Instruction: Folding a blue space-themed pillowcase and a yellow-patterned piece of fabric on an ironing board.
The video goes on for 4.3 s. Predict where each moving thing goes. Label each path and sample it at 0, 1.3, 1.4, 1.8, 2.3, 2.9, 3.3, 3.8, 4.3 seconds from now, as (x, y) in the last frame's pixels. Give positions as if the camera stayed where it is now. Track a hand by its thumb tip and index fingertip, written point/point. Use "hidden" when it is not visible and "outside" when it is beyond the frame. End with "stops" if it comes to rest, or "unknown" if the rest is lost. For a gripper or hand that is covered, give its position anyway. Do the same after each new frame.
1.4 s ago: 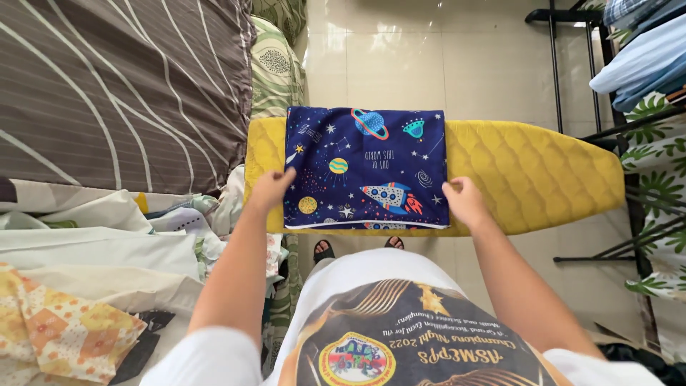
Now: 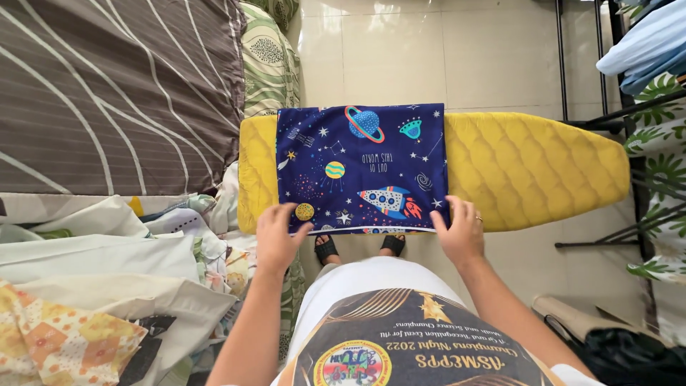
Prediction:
blue space-themed pillowcase: (362, 168) (362, 168) (362, 168) (370, 164) (372, 165) (365, 153) stops
left hand: (306, 224)/(292, 204) (278, 155)/(277, 157) (265, 120)/(260, 129) (283, 99)/(276, 105) (307, 96)/(292, 80) (313, 178)/(296, 155) (365, 164)/(361, 142) (363, 131)/(348, 103) (329, 104)/(321, 85)
right hand: (433, 215)/(447, 200) (443, 140)/(448, 144) (444, 108)/(450, 120) (443, 96)/(453, 103) (426, 97)/(442, 88) (413, 169)/(429, 141) (370, 162)/(372, 139) (383, 125)/(387, 102) (407, 101)/(419, 82)

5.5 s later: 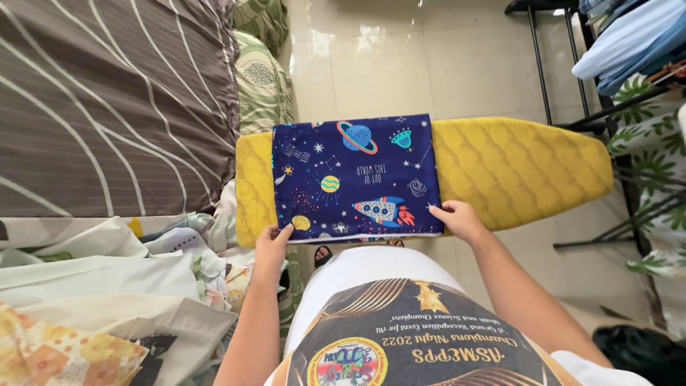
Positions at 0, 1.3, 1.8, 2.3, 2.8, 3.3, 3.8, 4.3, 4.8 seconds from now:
blue space-themed pillowcase: (357, 179) (351, 177) (377, 169) (367, 162) (371, 163) (377, 172) (376, 182) (380, 187) (345, 192)
left hand: (292, 229)/(288, 231) (310, 222)/(307, 207) (395, 226)/(402, 209) (376, 219)/(377, 201) (392, 230)/(401, 209) (395, 242)/(412, 222) (370, 236)/(355, 217) (359, 245)/(356, 253) (271, 190)/(267, 185)
right hand: (432, 209)/(437, 212) (359, 258)/(337, 245) (356, 253)/(351, 240) (407, 172)/(385, 179) (385, 128)/(380, 123) (406, 134)/(405, 133) (372, 132)/(377, 118) (378, 140)/(385, 132) (400, 167)/(407, 160)

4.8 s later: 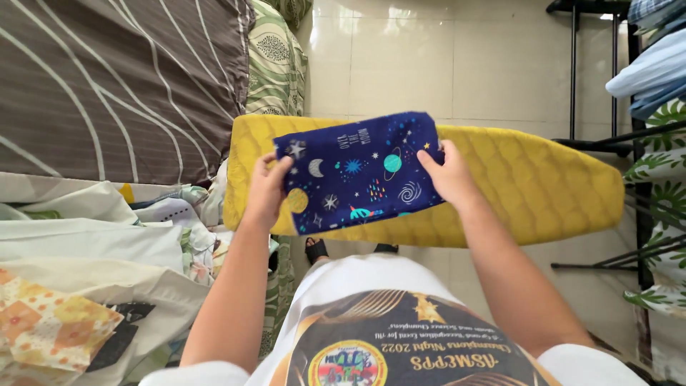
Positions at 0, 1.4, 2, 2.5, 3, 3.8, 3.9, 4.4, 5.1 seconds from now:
blue space-themed pillowcase: (360, 173) (381, 157) (378, 159) (382, 159) (386, 157) (384, 157) (384, 157) (399, 159) (495, 170)
left hand: (285, 162)/(281, 157) (403, 145)/(375, 116) (404, 151)/(375, 125) (368, 166)/(356, 149) (380, 193)/(376, 165) (397, 200)/(390, 173) (397, 199)/(391, 172) (387, 193)/(388, 178) (467, 177)/(458, 167)
right hand: (419, 154)/(427, 147) (378, 159)/(386, 135) (416, 141)/(397, 147) (401, 157)/(404, 159) (406, 147)/(410, 141) (370, 152)/(379, 120) (372, 152)/(380, 121) (409, 137)/(436, 114) (516, 178)/(523, 173)

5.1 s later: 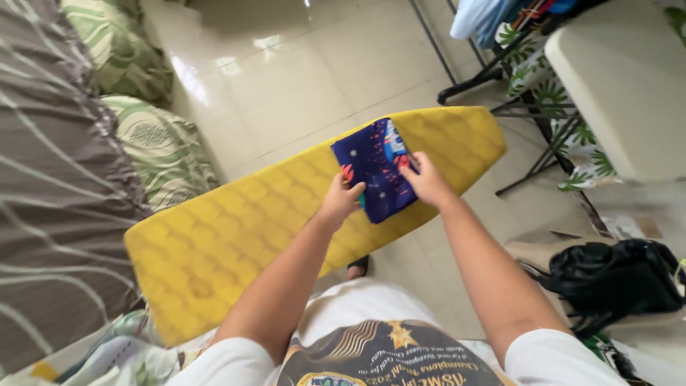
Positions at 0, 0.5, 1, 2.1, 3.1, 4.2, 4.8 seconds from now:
blue space-themed pillowcase: (378, 169) (426, 148) (435, 170) stops
yellow-orange patterned fabric: outside outside outside outside outside (261, 290) (189, 262)
left hand: (363, 185)/(354, 179) (410, 163)/(404, 156) (350, 200)/(346, 193) outside outside (208, 295)/(207, 283) outside
right hand: (401, 167)/(406, 159) (447, 149)/(451, 140) (412, 181)/(416, 168) outside outside (291, 269)/(284, 251) (337, 225)/(339, 222)

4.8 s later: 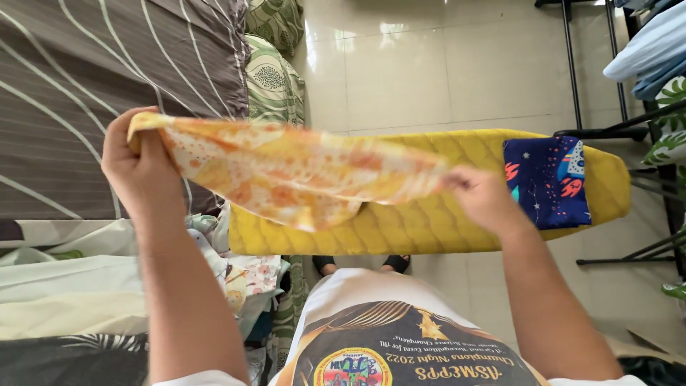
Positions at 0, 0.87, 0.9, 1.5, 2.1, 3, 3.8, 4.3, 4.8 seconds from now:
yellow-orange patterned fabric: (295, 172) (372, 228) (376, 230) (379, 225) (406, 225) (388, 200) (364, 216) (306, 216) (305, 211)
left hand: (145, 124)/(144, 113) (392, 219)/(382, 204) (398, 218)/(389, 201) (387, 214)/(387, 197) (360, 219)/(349, 212) (244, 165)/(244, 155) (350, 202)/(342, 188) (376, 220)/(375, 207) (381, 225)/(380, 210)
right hand: (443, 194)/(443, 193) (431, 212)/(430, 185) (420, 215)/(420, 185) (419, 204)/(419, 189) (488, 171)/(492, 164) (599, 123)/(597, 121) (453, 202)/(461, 177) (379, 227)/(381, 211) (386, 220)/(386, 207)

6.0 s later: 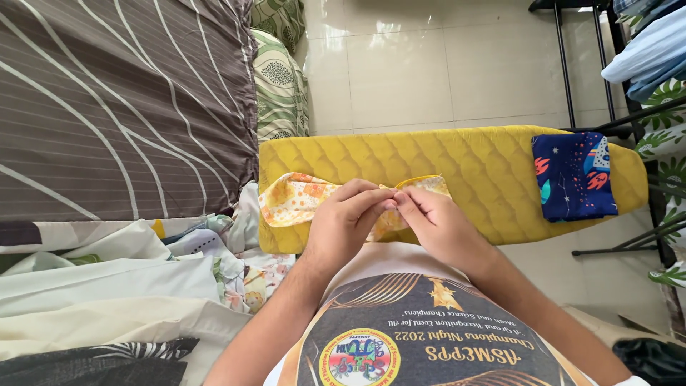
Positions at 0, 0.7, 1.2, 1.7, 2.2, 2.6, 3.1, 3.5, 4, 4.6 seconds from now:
yellow-orange patterned fabric: (316, 200) (310, 204) (365, 201) (339, 193) (368, 199) (372, 202) (331, 178) (339, 219) (315, 229) (376, 235)
left hand: (389, 206)/(391, 193) (381, 210)/(388, 196) (326, 188)/(333, 180) (229, 161)/(230, 160) (344, 232)/(311, 151) (350, 195)/(355, 184) (356, 201)/(369, 193) (316, 226)/(326, 208) (227, 169)/(222, 172) (224, 234)/(233, 226)
right hand: (400, 198)/(392, 207) (402, 203)/(399, 208) (426, 191)/(430, 198) (487, 178)/(488, 185) (478, 182)/(473, 179) (409, 214)/(410, 193) (407, 206)/(407, 169) (393, 192)/(388, 188) (390, 192)/(393, 189) (520, 206)/(512, 207)

